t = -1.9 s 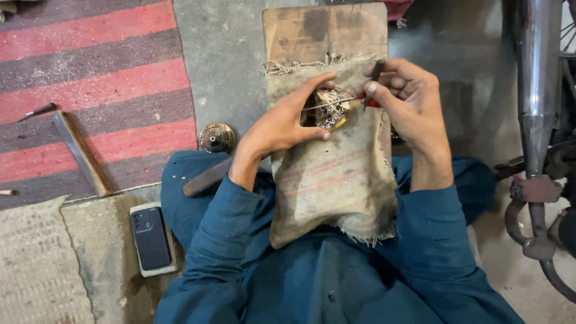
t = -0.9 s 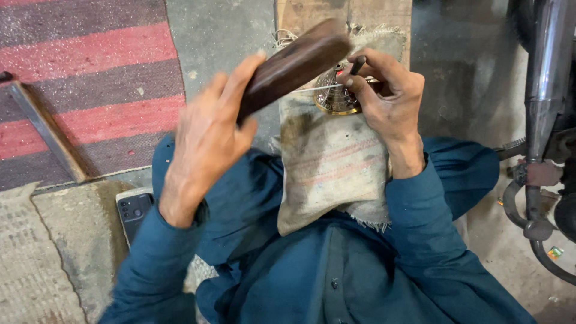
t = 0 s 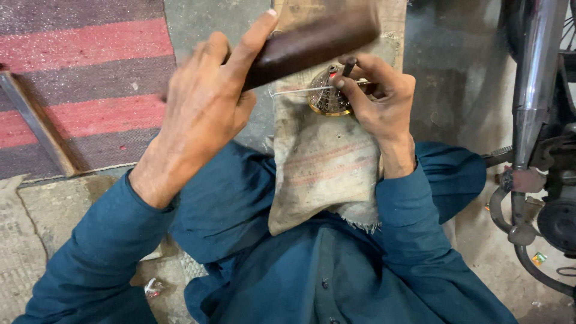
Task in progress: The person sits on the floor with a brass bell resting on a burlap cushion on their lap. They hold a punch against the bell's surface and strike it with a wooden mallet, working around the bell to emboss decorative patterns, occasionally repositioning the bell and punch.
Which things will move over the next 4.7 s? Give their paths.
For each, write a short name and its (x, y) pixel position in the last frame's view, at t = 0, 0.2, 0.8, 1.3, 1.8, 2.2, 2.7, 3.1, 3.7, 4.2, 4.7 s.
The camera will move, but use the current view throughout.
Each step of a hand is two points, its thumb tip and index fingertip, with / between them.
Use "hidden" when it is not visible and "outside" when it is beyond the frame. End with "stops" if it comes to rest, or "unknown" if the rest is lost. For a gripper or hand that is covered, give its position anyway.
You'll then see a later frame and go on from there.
dark wooden mallet stick: (279, 58) (270, 38) (262, 1) outside outside outside outside outside outside outside (231, 190)
dark metal punch: (346, 74) (338, 68) (335, 56) (344, 58) (347, 51) (344, 45) (339, 40) (336, 34) (330, 22) outside (426, 84)
left hand: (229, 77)/(269, 29) (226, 70)/(257, 14) (221, 50)/outside (225, 42)/outside (238, 66)/outside (246, 42)/outside (235, 15)/outside outside outside (187, 32)/outside (220, 213)/(212, 183)
right hand: (337, 77)/(345, 61) (332, 72)/(336, 53) (331, 61)/(333, 41) (338, 63)/(342, 45) (343, 55)/(347, 35) (338, 50)/(342, 27) (334, 45)/(340, 15) (331, 41)/(332, 16) (329, 29)/(329, 8) outside (429, 69)/(424, 75)

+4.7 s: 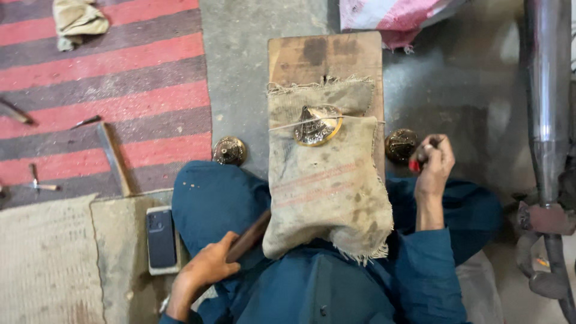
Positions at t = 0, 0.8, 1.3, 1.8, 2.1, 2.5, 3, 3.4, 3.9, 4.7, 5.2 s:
dark wooden mallet stick: (243, 243) outside outside outside (261, 309) (188, 247) (187, 192) (207, 177) (199, 180) (216, 166) (212, 169)
dark metal punch: (426, 151) (412, 193) (408, 187) (422, 172) (373, 115) (328, 126) (326, 131) (322, 137) (326, 127) stops
left hand: (238, 262)/(234, 233) (299, 141)/(289, 119) (308, 154)/(303, 148) (269, 280)/(260, 278) (286, 301)/(275, 269) (241, 263)/(227, 235) (259, 190)/(245, 164) (251, 167)/(246, 133) (250, 170)/(244, 135) (251, 156)/(245, 121) (257, 155)/(248, 120)
right hand: (428, 138)/(423, 143) (402, 177)/(407, 168) (392, 171)/(404, 179) (420, 163)/(416, 154) (370, 124)/(370, 108) (327, 135)/(323, 121) (326, 138)/(323, 124) (322, 141)/(318, 128) (322, 132)/(320, 119) stops

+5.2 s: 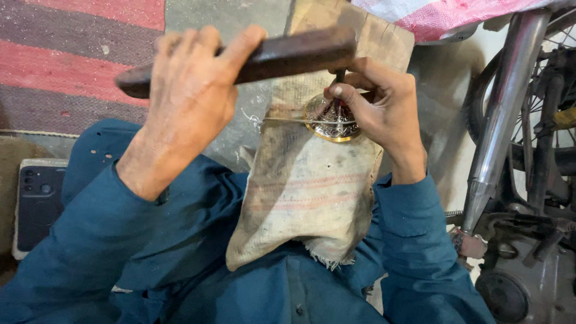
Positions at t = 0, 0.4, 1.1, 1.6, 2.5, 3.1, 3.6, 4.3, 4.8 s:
dark wooden mallet stick: (245, 63) (273, 63) (289, 99) (315, 93) (309, 70) (315, 55) (308, 67) (290, 69) (279, 62)
dark metal punch: (338, 83) (338, 81) (338, 82) (332, 90) (328, 81) (328, 78) (327, 78) (329, 79) (329, 74)
left hand: (240, 88)/(254, 27) (235, 79)/(262, 24) (261, 122)/(238, 64) (226, 107)/(254, 45) (224, 98)/(251, 29) (230, 90)/(251, 22) (228, 83)/(256, 19) (237, 114)/(222, 53) (211, 100)/(225, 32)
right hand: (338, 87)/(339, 69) (338, 87)/(337, 66) (337, 90)/(332, 72) (329, 97)/(325, 76) (324, 89)/(324, 67) (326, 85)/(323, 66) (326, 85)/(321, 66) (329, 88)/(322, 71) (327, 82)/(320, 66)

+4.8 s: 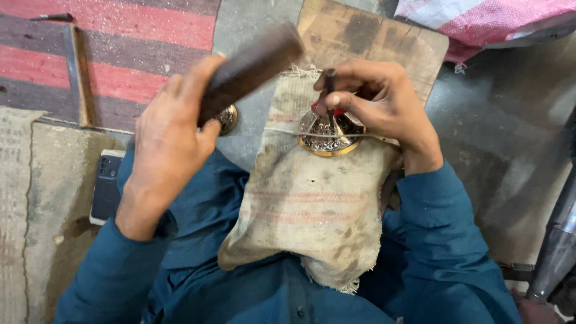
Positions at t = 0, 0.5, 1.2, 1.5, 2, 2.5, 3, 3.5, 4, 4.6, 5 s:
dark wooden mallet stick: (227, 88) (236, 79) (241, 72) (240, 76) (237, 66) (222, 100) (186, 188) (186, 188) (216, 177) (221, 112) (197, 112)
dark metal punch: (329, 93) (326, 93) (326, 92) (326, 91) (328, 92) (353, 75) (473, 126) (460, 152) (327, 96) stops
left hand: (213, 119)/(217, 58) (232, 109)/(220, 47) (229, 106)/(233, 40) (232, 101)/(232, 30) (223, 99)/(238, 31) (208, 134)/(218, 87) (315, 148)/(297, 83) (327, 164)/(371, 99) (234, 193)/(233, 145) (238, 135)/(233, 91) (218, 120)/(229, 73)
right hand: (326, 101)/(321, 85) (324, 104)/(321, 87) (325, 100)/(320, 83) (325, 99)/(319, 84) (327, 98)/(321, 87) (361, 76)/(359, 66) (473, 127)/(472, 117) (451, 153)/(460, 136) (323, 104)/(320, 81) (329, 101)/(328, 82) (328, 100)/(326, 81)

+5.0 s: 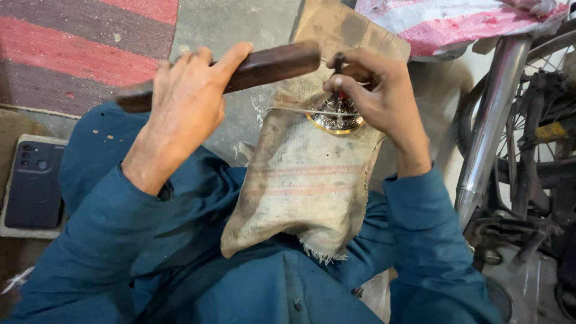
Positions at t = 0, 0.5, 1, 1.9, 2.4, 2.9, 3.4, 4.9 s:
dark wooden mallet stick: (225, 76) (243, 58) (256, 51) (244, 54) (258, 50) (258, 74) (254, 53) (268, 54)
dark metal punch: (337, 74) (335, 75) (335, 74) (336, 74) (342, 76) (333, 85) (333, 79) (330, 78)
left hand: (218, 92)/(244, 42) (239, 79)/(246, 15) (236, 75)/(254, 16) (232, 75)/(261, 20) (241, 88)/(243, 25) (238, 96)/(255, 33) (241, 87)/(240, 19) (242, 78)/(268, 14)

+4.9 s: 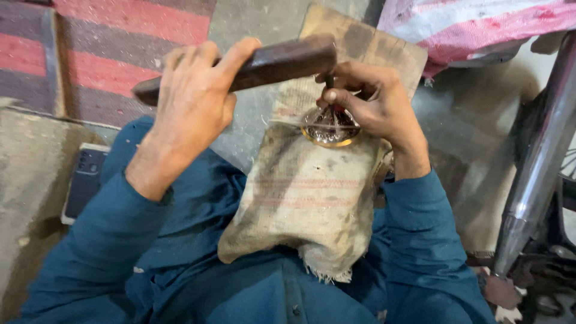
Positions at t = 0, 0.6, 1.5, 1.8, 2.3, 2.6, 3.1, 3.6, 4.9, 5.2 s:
dark wooden mallet stick: (241, 71) (226, 64) (225, 107) (238, 92) (233, 77) (242, 76) (249, 81) (248, 60) (249, 59) (258, 57)
dark metal punch: (330, 90) (343, 78) (323, 89) (317, 90) (319, 80) (316, 86) (317, 92) (320, 87) (327, 87) (328, 87)
left hand: (237, 93)/(249, 34) (225, 108)/(217, 50) (238, 149)/(220, 109) (231, 135)/(220, 78) (220, 111)/(227, 48) (233, 111)/(230, 51) (233, 113)/(248, 49) (237, 100)/(242, 37) (223, 84)/(252, 28) (234, 86)/(251, 26)
right hand: (330, 94)/(325, 77) (343, 84)/(337, 66) (320, 98)/(313, 75) (321, 99)/(312, 72) (321, 91)/(312, 72) (316, 94)/(311, 70) (316, 97)/(313, 76) (319, 95)/(313, 70) (325, 96)/(319, 78) (328, 97)/(320, 81)

